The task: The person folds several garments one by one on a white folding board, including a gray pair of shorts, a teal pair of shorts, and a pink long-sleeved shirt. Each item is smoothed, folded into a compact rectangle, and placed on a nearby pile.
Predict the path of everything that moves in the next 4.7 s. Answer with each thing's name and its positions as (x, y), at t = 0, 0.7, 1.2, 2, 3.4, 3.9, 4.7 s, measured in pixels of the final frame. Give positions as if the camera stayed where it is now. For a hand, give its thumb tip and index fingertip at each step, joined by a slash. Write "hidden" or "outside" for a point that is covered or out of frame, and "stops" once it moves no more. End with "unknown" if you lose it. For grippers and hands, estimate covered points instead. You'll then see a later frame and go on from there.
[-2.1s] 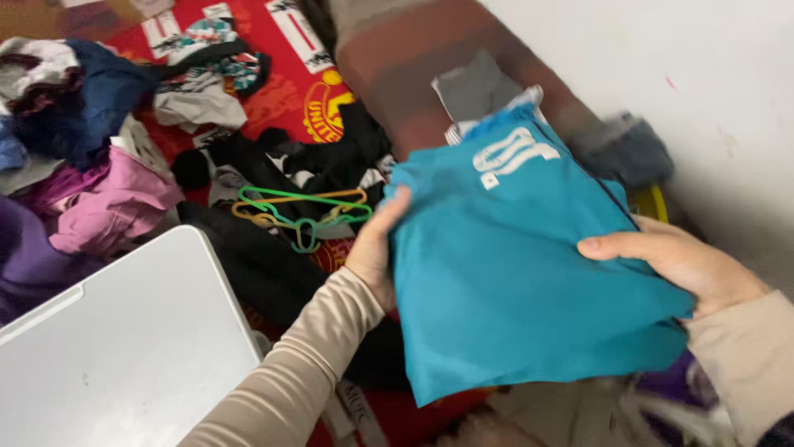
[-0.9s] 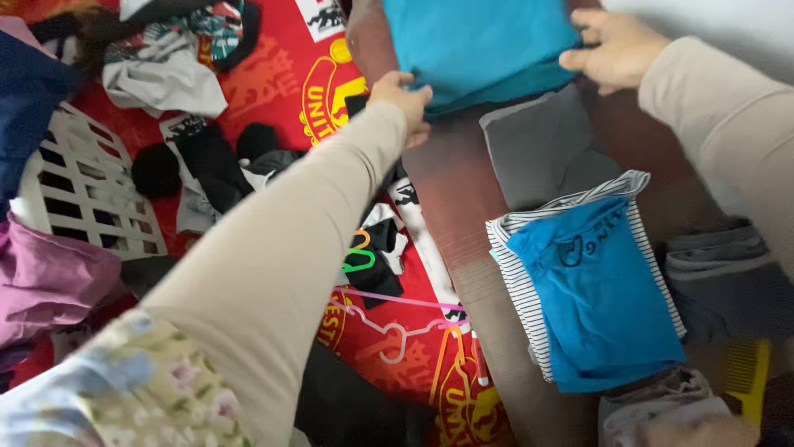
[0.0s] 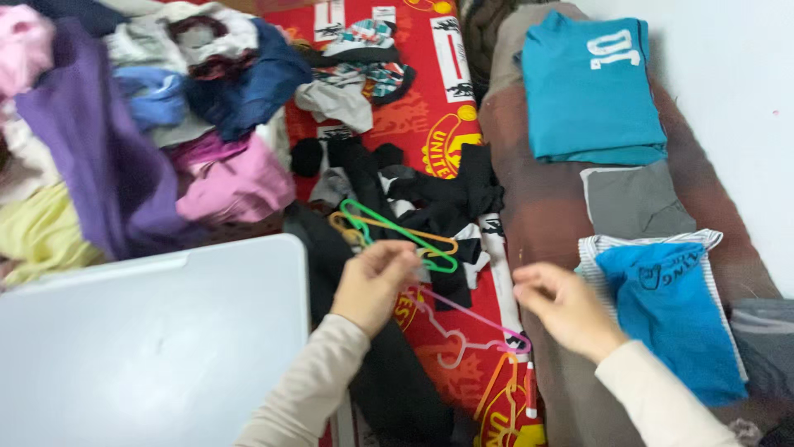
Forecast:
light pink long-sleeved shirt: (17, 52) (17, 52) (17, 52) (126, 128) (378, 337) (313, 314) (322, 278)
left hand: (406, 257)/(411, 252) (121, 418)/(145, 401) (36, 299)/(74, 301) outside outside/(2, 413) outside (53, 360)/(98, 353)
right hand: (518, 289)/(516, 274) (375, 397)/(379, 376) (248, 385)/(265, 359) (102, 393)/(141, 376) (214, 346)/(245, 318) (245, 437)/(299, 427) outside

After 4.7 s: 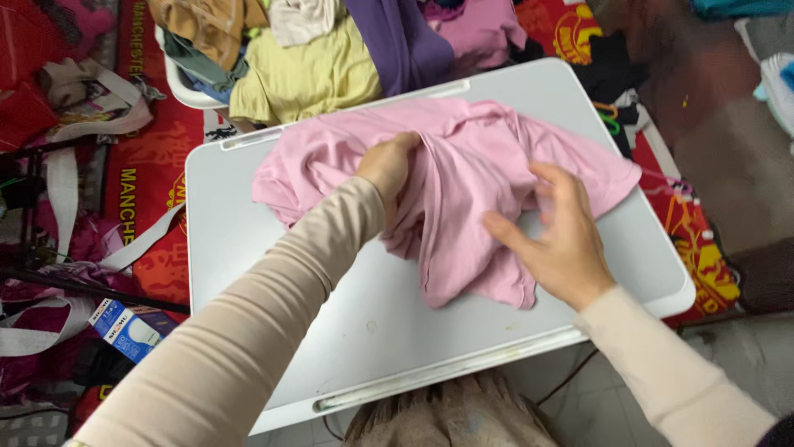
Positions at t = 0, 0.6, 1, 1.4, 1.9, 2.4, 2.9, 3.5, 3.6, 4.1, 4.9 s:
light pink long-sleeved shirt: (453, 186) (343, 233) (324, 237) (347, 234) (289, 241) (282, 222) (244, 240) (205, 266) (212, 266) (237, 253) (287, 236)
left hand: (414, 140)/(422, 153) (398, 220)/(410, 229) (417, 220)/(427, 222) (397, 202)/(399, 208) (337, 179)/(320, 198) (420, 255)/(407, 210) (368, 235)/(378, 235) (346, 236)/(347, 239) (346, 235)/(346, 236) (340, 219)/(346, 211) (325, 201)/(333, 198)
right hand: (491, 229)/(529, 174) (447, 236)/(467, 198) (407, 263)/(431, 213) (430, 195)/(432, 193) (426, 235)/(433, 222) (434, 183)/(418, 199) (393, 250)/(394, 246) (358, 248)/(363, 249) (352, 253)/(358, 247) (347, 227)/(358, 225) (405, 183)/(393, 187)

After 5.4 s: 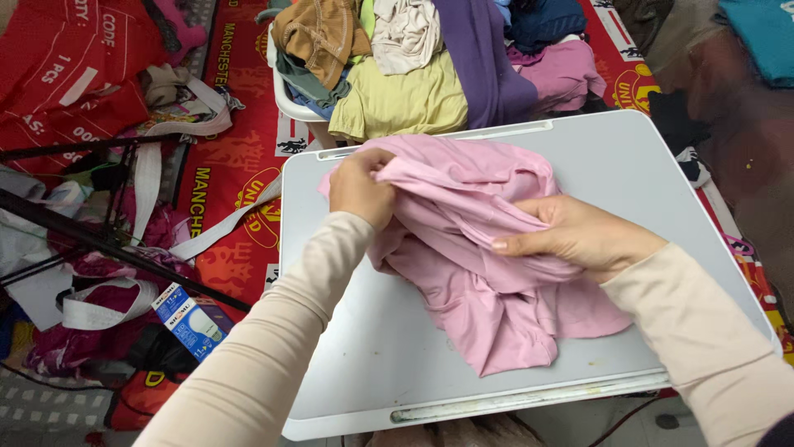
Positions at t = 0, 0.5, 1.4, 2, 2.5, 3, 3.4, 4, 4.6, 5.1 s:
light pink long-sleeved shirt: (478, 236) (469, 238) (455, 236) (492, 211) (450, 204) (447, 213) (458, 203) (458, 204) (466, 208) (457, 197)
left hand: (390, 179)/(397, 163) (399, 205)/(389, 180) (328, 174)/(330, 153) (355, 193)/(363, 183) (413, 209)/(415, 178) (395, 224)/(397, 210) (263, 197)/(254, 196) (422, 209)/(427, 197) (490, 192)/(465, 165) (387, 80)/(445, 114)
right hand: (503, 238)/(495, 238) (546, 174)/(514, 168) (556, 193)/(522, 196) (668, 129)/(653, 127) (474, 201)/(479, 179) (493, 179)/(489, 177) (655, 128)/(655, 127) (489, 199)/(487, 180) (509, 115)/(507, 132) (494, 190)/(496, 179)

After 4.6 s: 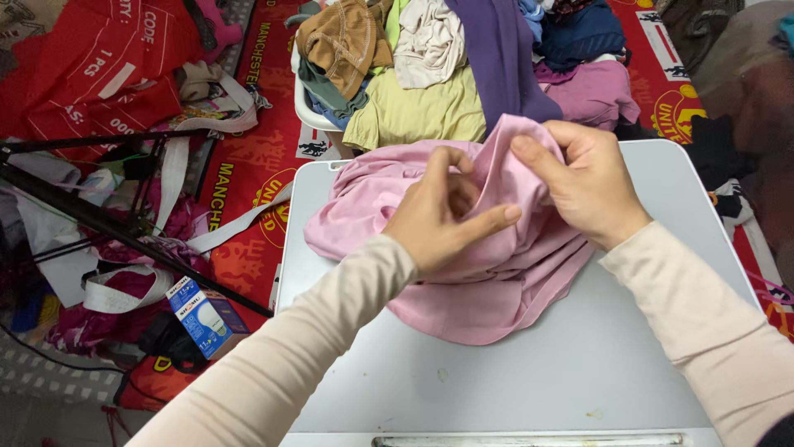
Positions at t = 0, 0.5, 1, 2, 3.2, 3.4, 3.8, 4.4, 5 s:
light pink long-sleeved shirt: (471, 236) (463, 223) (467, 239) (458, 235) (453, 232) (455, 234) (460, 236) (496, 230) (489, 240)
left hand: (497, 223)/(474, 190) (394, 100)/(454, 138) (441, 179)/(449, 187) (413, 120)/(465, 150) (407, 137)/(452, 150) (413, 130)/(463, 155) (451, 158)/(461, 161) (466, 209)/(464, 212) (502, 222)/(487, 208)
right hand: (525, 141)/(523, 158) (506, 216)/(511, 203) (520, 185)/(531, 167) (482, 208)/(457, 209) (449, 230)/(446, 200) (484, 210)/(469, 208) (526, 175)/(509, 180) (708, 187)/(699, 181) (598, 194)/(579, 186)

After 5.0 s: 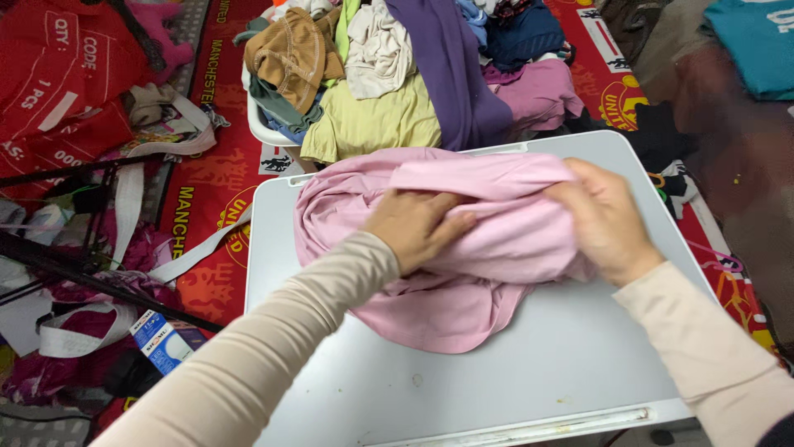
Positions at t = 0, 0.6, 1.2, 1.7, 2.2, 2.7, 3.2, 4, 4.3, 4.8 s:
light pink long-sleeved shirt: (453, 242) (462, 236) (461, 229) (497, 238) (490, 231) (488, 231) (490, 234) (488, 238) (491, 238) (500, 238)
left hand: (463, 224)/(449, 211) (441, 222)/(419, 222) (416, 185)/(397, 143) (402, 179)/(430, 193) (427, 240)/(419, 184) (397, 179)/(425, 186) (407, 179)/(438, 185) (412, 171)/(439, 181) (415, 160)/(449, 180) (454, 198)/(457, 202)
right hand: (548, 189)/(531, 184) (581, 174)/(598, 143) (472, 280)/(475, 257) (591, 170)/(591, 151) (505, 199)/(508, 185) (503, 187)/(495, 192) (495, 198)/(496, 204) (490, 210)/(487, 210) (498, 205)/(484, 210) (487, 237)/(480, 230)

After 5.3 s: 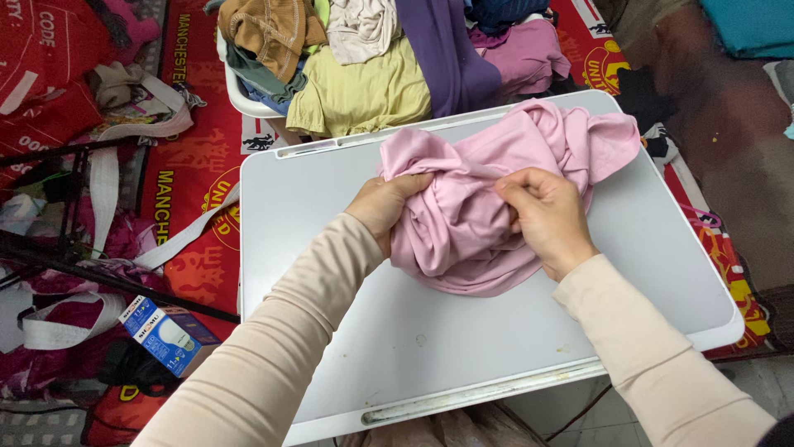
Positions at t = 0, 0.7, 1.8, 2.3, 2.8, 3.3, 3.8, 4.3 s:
light pink long-sleeved shirt: (490, 199) (498, 200) (521, 204) (541, 186) (539, 167) (507, 142) (440, 156) (423, 175)
left hand: (429, 174)/(437, 177) (445, 144)/(461, 162) (501, 172)/(509, 133) (486, 167)/(466, 163) (468, 107)/(459, 94) (397, 133)/(389, 91) (337, 240)/(329, 249) (262, 229)/(262, 229)
right hand: (499, 185)/(496, 192) (509, 167)/(500, 172) (520, 177)/(507, 167) (723, 67)/(716, 72) (738, 37)/(732, 32) outside (364, 205)/(363, 202) (488, 186)/(509, 151)

